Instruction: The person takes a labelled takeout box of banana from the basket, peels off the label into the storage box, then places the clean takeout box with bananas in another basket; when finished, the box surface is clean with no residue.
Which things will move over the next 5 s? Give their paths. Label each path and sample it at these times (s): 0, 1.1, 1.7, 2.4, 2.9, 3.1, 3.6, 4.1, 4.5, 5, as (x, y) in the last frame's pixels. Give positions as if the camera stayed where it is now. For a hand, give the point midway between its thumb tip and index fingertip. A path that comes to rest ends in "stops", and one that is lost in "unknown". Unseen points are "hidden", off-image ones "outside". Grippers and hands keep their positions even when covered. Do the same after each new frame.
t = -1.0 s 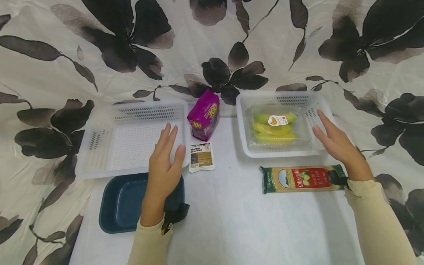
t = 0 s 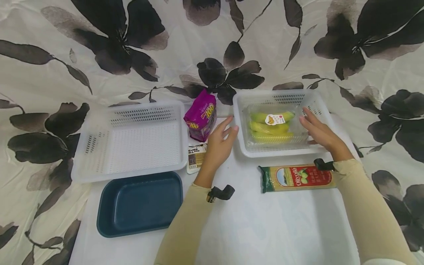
clear plastic takeout box of bananas: (272, 125) (271, 126) (271, 126) (270, 127) (271, 127) (271, 127) (273, 125) (279, 123) (282, 126) (275, 144)
white banana label sticker: (275, 119) (273, 120) (273, 120) (272, 121) (272, 121) (272, 120) (275, 118) (281, 114) (284, 117) (274, 137)
left hand: (228, 122) (235, 130) (236, 131) (236, 132) (236, 133) (236, 133) (236, 132) (235, 131) (236, 129) (231, 127)
right hand: (294, 112) (287, 117) (287, 117) (285, 118) (285, 118) (286, 117) (291, 115) (300, 114) (305, 116) (303, 131)

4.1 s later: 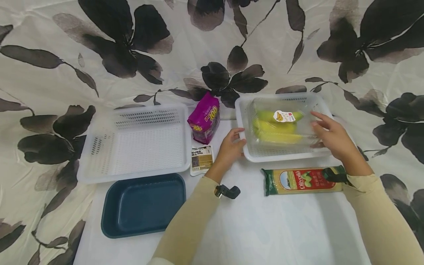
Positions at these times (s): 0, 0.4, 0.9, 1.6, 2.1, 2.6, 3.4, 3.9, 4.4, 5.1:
clear plastic takeout box of bananas: (282, 126) (285, 128) (278, 146) (274, 184) (260, 202) (242, 201) (230, 196) stops
white banana label sticker: (284, 116) (287, 119) (277, 140) (273, 177) (257, 194) (238, 195) (227, 191) stops
left hand: (239, 134) (239, 132) (234, 130) (237, 128) (237, 128) (237, 128) (237, 128) (237, 128) (237, 127) (215, 148)
right hand: (303, 117) (309, 119) (306, 134) (297, 173) (283, 188) (263, 191) (250, 188) (248, 187) (248, 187) (243, 176)

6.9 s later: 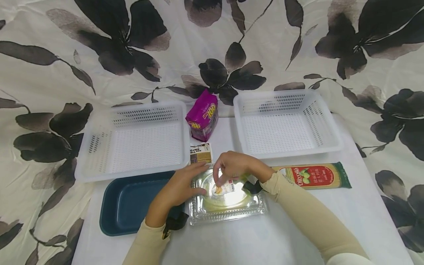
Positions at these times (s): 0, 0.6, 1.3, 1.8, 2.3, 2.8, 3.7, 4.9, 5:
white banana label sticker: (223, 188) (224, 188) (224, 188) (224, 187) (222, 184) (220, 184) (203, 175) (142, 198) (141, 199)
right hand: (210, 184) (211, 183) (213, 183) (213, 182) (211, 179) (210, 178) (194, 172) (140, 193) (138, 195)

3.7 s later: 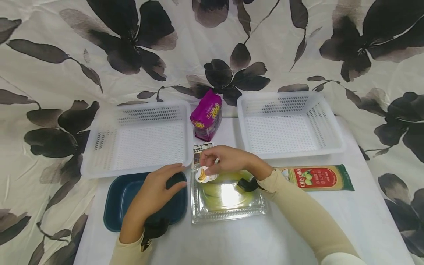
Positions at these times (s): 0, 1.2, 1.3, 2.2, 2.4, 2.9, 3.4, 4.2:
white banana label sticker: (207, 174) (146, 195) (145, 196) (144, 205) (144, 206) (147, 205) stops
left hand: (180, 174) (102, 188) (104, 188) (108, 191) stops
right hand: (198, 170) (144, 190) (142, 192) (138, 203) (140, 202) (140, 202) (145, 204) (153, 205)

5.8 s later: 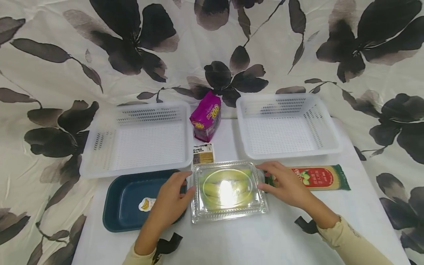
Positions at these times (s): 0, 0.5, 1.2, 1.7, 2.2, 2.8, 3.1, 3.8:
clear plastic takeout box of bananas: (228, 190) (228, 190) (225, 192) (192, 169) (152, 138) (144, 138) stops
left hand: (188, 180) (194, 183) (186, 183) (145, 162) (107, 141) (110, 139) stops
right hand: (250, 177) (248, 181) (250, 182) (222, 156) (176, 134) (160, 137) stops

